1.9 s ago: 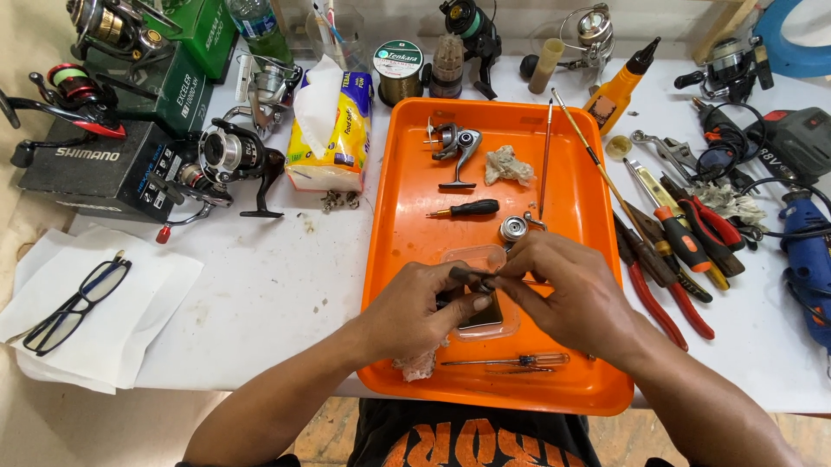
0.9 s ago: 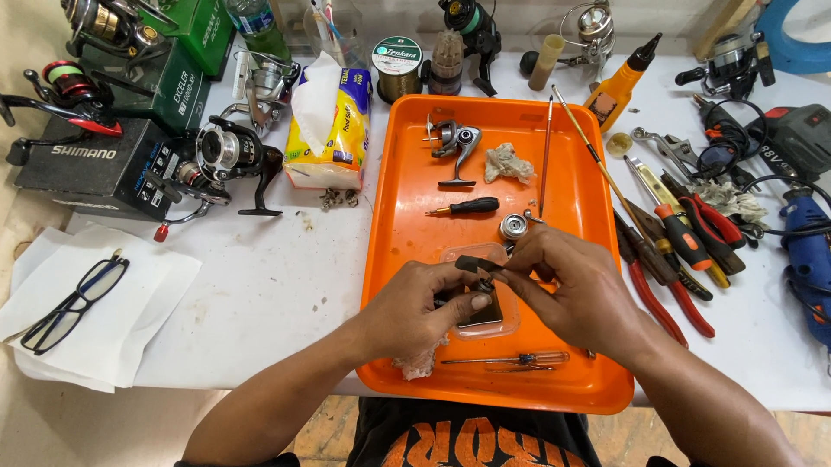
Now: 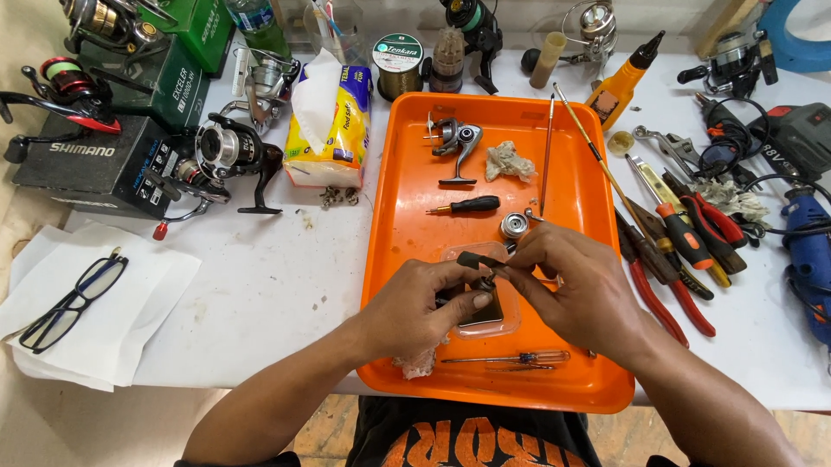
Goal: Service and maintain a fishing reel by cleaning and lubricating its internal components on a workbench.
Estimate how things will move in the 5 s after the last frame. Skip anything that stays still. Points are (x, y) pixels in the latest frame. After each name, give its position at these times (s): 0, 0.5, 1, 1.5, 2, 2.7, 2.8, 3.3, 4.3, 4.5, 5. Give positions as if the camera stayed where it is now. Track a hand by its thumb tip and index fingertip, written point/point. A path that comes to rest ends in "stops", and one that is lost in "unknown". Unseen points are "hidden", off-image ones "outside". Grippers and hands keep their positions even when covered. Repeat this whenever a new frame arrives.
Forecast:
grey metal reel handle: (478, 285) (480, 288) (470, 296) (470, 332) (477, 338) (474, 335) stops
small dark sandpaper piece: (476, 261) (494, 248) (495, 260) (481, 274) (479, 287) (473, 286) (470, 277) (471, 273) (469, 279) stops
right hand: (505, 272)/(513, 273) (522, 259)/(534, 260) (511, 274)/(519, 264) (496, 282)/(489, 261) (498, 283)/(492, 274) (495, 278)/(490, 269) (494, 279)/(495, 265) (499, 274)/(503, 268) (497, 277)/(507, 267) stops

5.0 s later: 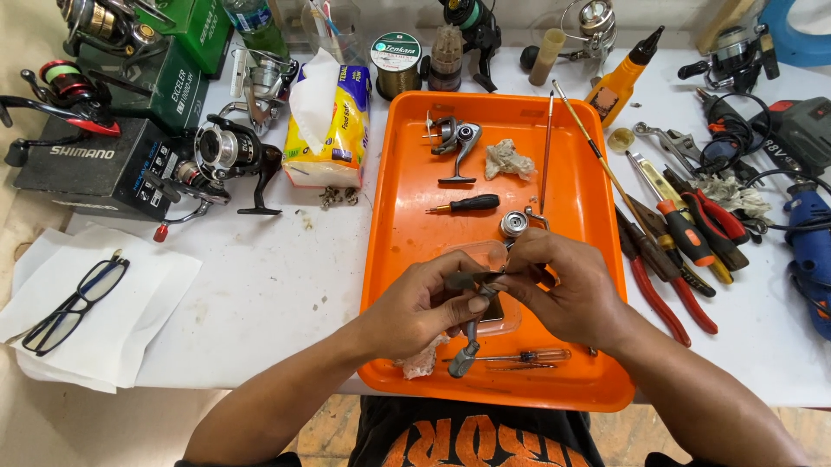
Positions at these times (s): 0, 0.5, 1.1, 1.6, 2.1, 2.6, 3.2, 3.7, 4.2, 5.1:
small dark sandpaper piece: (467, 279) (469, 282) (469, 285) (468, 289) (472, 293) (470, 291) (468, 287) (493, 295) (472, 284) (470, 288)
left hand: (487, 303)/(493, 293) (488, 300)/(496, 293) (490, 307)/(498, 294) (491, 308)/(499, 295) (487, 308)/(497, 293) (487, 308)/(498, 295) (487, 306)/(496, 294) (484, 306)/(496, 289) (488, 305)/(495, 294) (499, 318)/(497, 300)

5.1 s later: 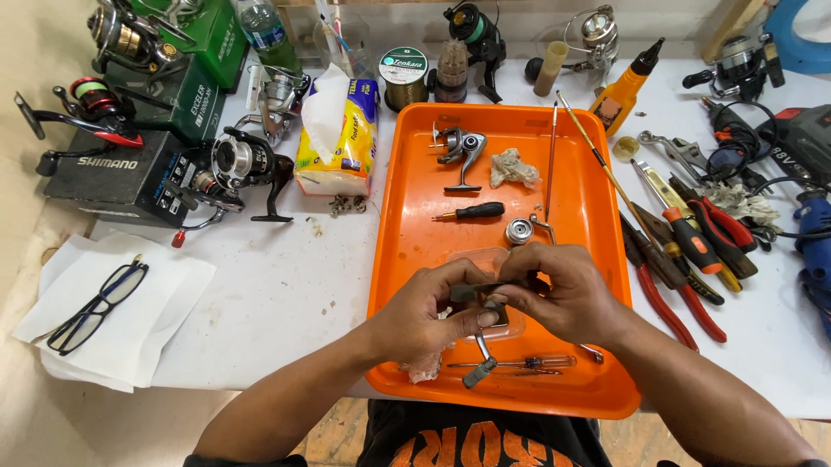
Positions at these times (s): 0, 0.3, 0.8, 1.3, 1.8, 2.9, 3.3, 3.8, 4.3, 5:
grey metal reel handle: (482, 344) (477, 339) (485, 332) (484, 324) (487, 322) (491, 317) (489, 310) (489, 270) (499, 263) (497, 271)
small dark sandpaper piece: (471, 291) (471, 288) (477, 275) (479, 270) (482, 268) (478, 265) (483, 254) (503, 234) (495, 234) (508, 230)
left hand: (499, 319)/(497, 302) (494, 313)/(495, 298) (496, 309)/(484, 294) (497, 311)/(480, 296) (497, 310)/(482, 292) (497, 309)/(489, 276) (496, 305)/(490, 276) (500, 279)/(496, 260) (502, 264)/(496, 259) (494, 294)/(497, 265)
right hand: (494, 286)/(494, 274) (498, 288)/(497, 276) (492, 279)/(502, 270) (494, 277)/(506, 283) (492, 278)/(500, 281) (497, 276)/(498, 256) (497, 270)/(509, 268) (508, 256)/(520, 262) (501, 255)/(509, 246) (512, 246)/(522, 257)

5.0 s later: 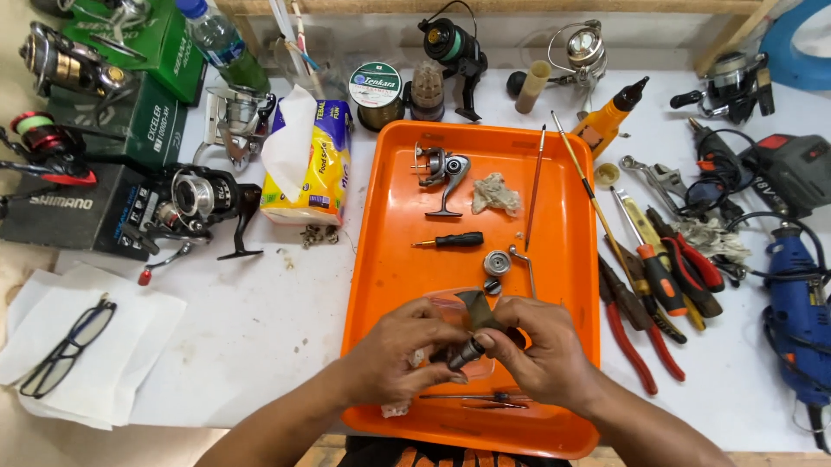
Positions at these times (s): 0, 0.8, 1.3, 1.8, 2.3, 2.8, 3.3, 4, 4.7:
grey metal reel handle: (467, 352) (456, 365) (457, 379) (458, 383) (461, 383) (461, 388) (463, 388) (460, 373) (461, 366)
small dark sandpaper piece: (479, 313) (456, 320) (456, 329) (464, 343) (460, 335) (463, 340) (471, 338) (488, 323) (458, 323)
left hand: (463, 381)/(469, 344) (458, 394)/(461, 343) (463, 410)/(464, 365) (460, 417)/(462, 368) (463, 413)/(466, 367) (471, 405)/(478, 367) (475, 404)/(480, 364) (471, 390)/(471, 351) (465, 373)/(465, 350)
right hand: (482, 337)/(493, 340) (467, 345)/(478, 340) (477, 350)/(470, 344) (476, 368)/(475, 355) (468, 358)/(485, 355) (469, 360)/(476, 359) (472, 359)/(478, 356) (494, 347)/(488, 334) (475, 336)/(477, 329)

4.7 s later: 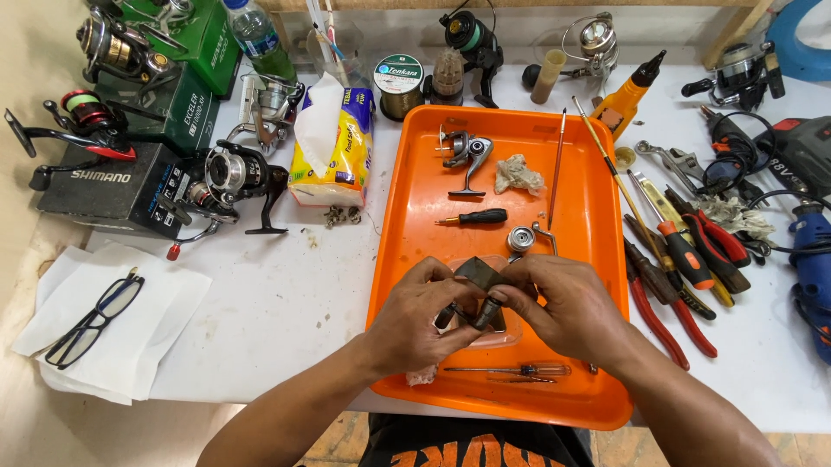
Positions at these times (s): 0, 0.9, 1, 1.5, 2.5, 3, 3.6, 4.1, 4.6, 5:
left hand: (487, 323)/(487, 296) (487, 325)/(488, 295) (491, 328)/(488, 300) (490, 328)/(486, 298) (488, 329)/(487, 296) (488, 328)/(486, 296) (489, 341)/(484, 293) (489, 346)/(487, 300) (488, 348)/(491, 299) (486, 353)/(488, 310)
right hand: (496, 286)/(498, 280) (498, 285)/(506, 281) (496, 290)/(504, 285) (497, 290)/(508, 291) (496, 291)/(510, 285) (500, 289)/(511, 284) (507, 289)/(515, 281) (500, 298)/(505, 291) stops

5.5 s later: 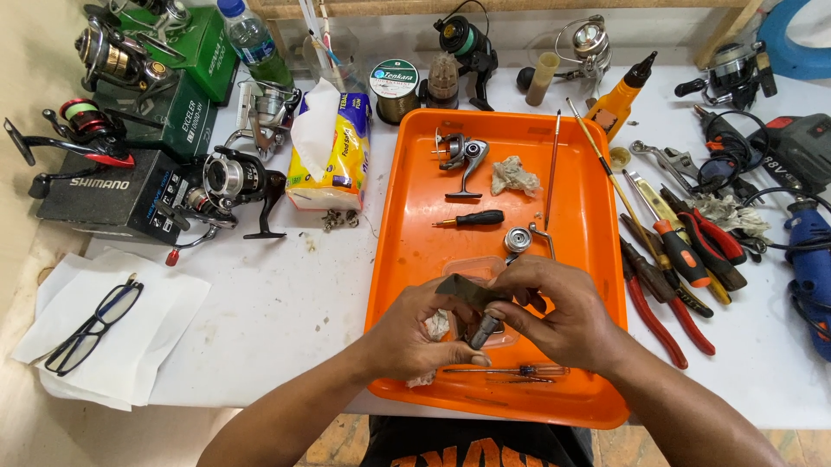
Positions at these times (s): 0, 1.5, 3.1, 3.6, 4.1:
grey metal reel handle: (483, 330) (481, 326) (467, 326) (472, 339) (481, 326)
small dark sandpaper piece: (467, 291) (480, 283) (461, 291) (475, 303) (517, 276)
left hand: (485, 354)/(488, 317) (484, 354)/(486, 308) (467, 361)/(471, 307) (471, 375)/(476, 321) (480, 352)/(480, 310)
right hand: (492, 304)/(491, 285) (498, 295)/(503, 277) (725, 455)/(707, 466) (504, 325)/(496, 298) (530, 298)/(529, 284)

